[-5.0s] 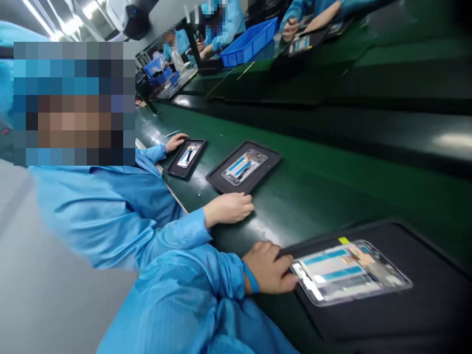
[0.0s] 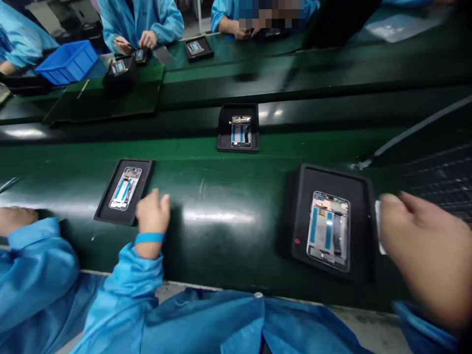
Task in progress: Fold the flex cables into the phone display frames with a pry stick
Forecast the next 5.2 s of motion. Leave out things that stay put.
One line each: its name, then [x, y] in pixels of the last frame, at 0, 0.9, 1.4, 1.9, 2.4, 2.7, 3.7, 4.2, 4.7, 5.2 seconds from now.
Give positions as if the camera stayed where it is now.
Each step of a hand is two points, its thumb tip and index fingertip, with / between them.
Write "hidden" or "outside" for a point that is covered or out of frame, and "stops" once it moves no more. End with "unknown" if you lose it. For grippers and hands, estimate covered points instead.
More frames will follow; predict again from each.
black tray with phone frame: [125, 191] [120, 190] [120, 184] [120, 184] [120, 184] [120, 184] [120, 184] [202, 187] [220, 215] [222, 224]
black tray with yellow-tabbed phone frame: [239, 129] [222, 168] [243, 209] [348, 210] [371, 223] stops
left hand: [173, 203]/[166, 197] [140, 214]/[135, 215] [215, 220]/[211, 214] [302, 222]/[291, 215] [183, 246]/[172, 239] [189, 247]/[178, 238] [183, 235]/[178, 226] [211, 223]/[203, 207] [197, 265]/[208, 257] [231, 241]/[234, 239]

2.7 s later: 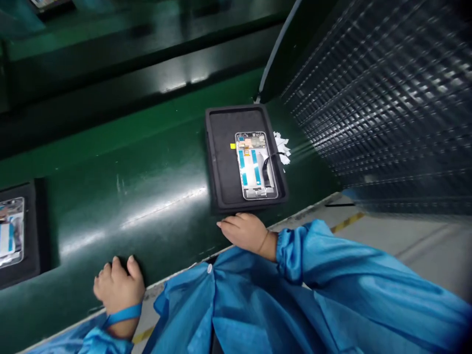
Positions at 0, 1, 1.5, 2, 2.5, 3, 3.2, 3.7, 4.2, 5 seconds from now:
black tray with phone frame: [12, 234] [12, 234] [133, 187] [163, 206] [158, 217] [154, 219] stops
white pry stick: hidden hidden hidden hidden hidden hidden hidden [195, 216] [181, 215] [175, 218]
left hand: [132, 259]/[119, 256] [120, 251]/[116, 243] [134, 226]/[125, 212] [144, 273]/[156, 257] [170, 231]/[175, 226] [168, 236]/[172, 227] [169, 236]/[172, 228] [173, 221]/[174, 221] stops

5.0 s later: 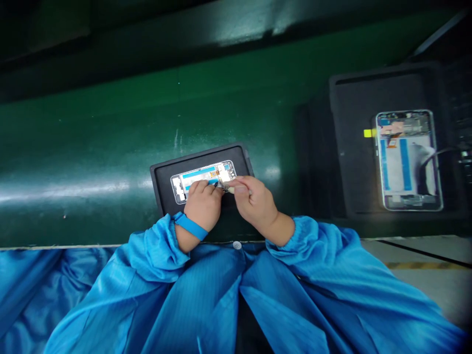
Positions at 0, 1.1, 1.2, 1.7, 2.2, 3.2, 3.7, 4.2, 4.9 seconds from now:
white pry stick: [230, 189] [249, 183] [253, 186] [252, 199] [251, 211] [246, 189] [250, 186] [255, 183] [267, 191]
left hand: [220, 194]/[221, 192] [208, 178]/[209, 172] [219, 192]/[217, 186] [220, 193]/[220, 189] [222, 198]/[222, 194] [225, 193]/[226, 193] stops
right hand: [233, 184]/[225, 184] [268, 163]/[258, 156] [262, 161]/[254, 155] [228, 191]/[224, 191] [228, 193]/[229, 197] [256, 184]/[252, 175] [229, 188]/[224, 188] [275, 171]/[266, 162] [251, 184]/[245, 177]

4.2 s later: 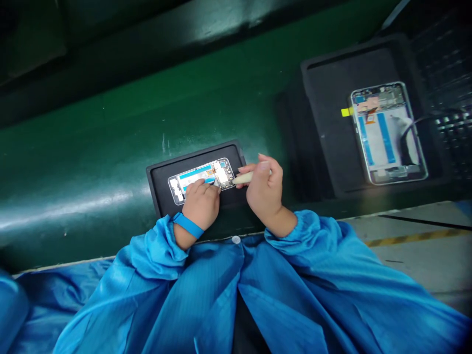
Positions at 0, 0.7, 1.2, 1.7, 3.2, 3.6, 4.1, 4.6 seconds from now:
white pry stick: [244, 178] [256, 184] [238, 192] [247, 197] [234, 186] [237, 182] [241, 177] [237, 175]
left hand: [219, 190]/[218, 191] [219, 193]/[219, 190] [219, 197]/[221, 192] [218, 193]/[220, 190] [218, 193]/[220, 191] [217, 194]/[220, 190] [219, 192]/[220, 191] [209, 175]/[211, 176]
right hand: [261, 164]/[252, 156] [240, 179]/[235, 173] [229, 192]/[222, 190] [233, 172]/[230, 170] [240, 184]/[238, 176] [225, 182]/[220, 184] [252, 155]/[240, 157] [248, 153]/[242, 154]

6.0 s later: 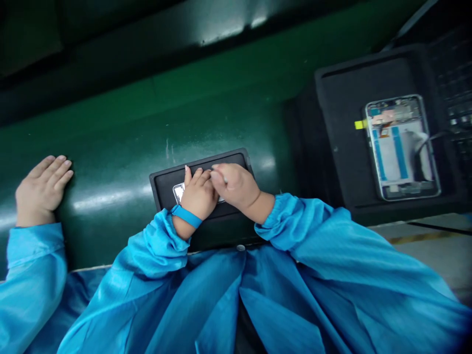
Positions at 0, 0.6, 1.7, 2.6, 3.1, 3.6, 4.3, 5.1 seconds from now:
black tray with phone frame: [203, 186] [203, 186] [203, 186] [206, 198] [132, 229] outside stops
black tray with yellow-tabbed phone frame: [385, 133] [385, 133] [385, 133] [385, 133] [385, 133] hidden hidden [214, 186]
white pry stick: hidden [232, 175] [236, 169] [261, 183] [347, 260] [294, 239] [261, 225] hidden
left hand: [218, 184]/[219, 177] [219, 183]/[218, 177] [212, 182]/[216, 176] [193, 228]/[190, 217] unknown
right hand: [214, 169]/[211, 170] [241, 162]/[236, 152] [248, 149]/[238, 144] [281, 159]/[277, 159] [374, 233]/[336, 206] unknown

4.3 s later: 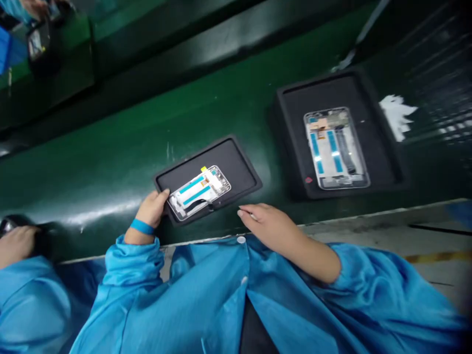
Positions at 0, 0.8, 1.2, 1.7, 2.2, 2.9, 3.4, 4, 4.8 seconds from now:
white pry stick: [251, 214] hidden hidden hidden [246, 207] [229, 185] [228, 181] [227, 177] [217, 171]
right hand: [240, 213]/[234, 211] [215, 203]/[213, 200] [214, 204]/[212, 206] [224, 202]/[226, 211] [221, 187]/[222, 191] [237, 177]/[235, 168] [216, 185]/[215, 187] [231, 157]/[230, 155] [222, 153]/[220, 149]

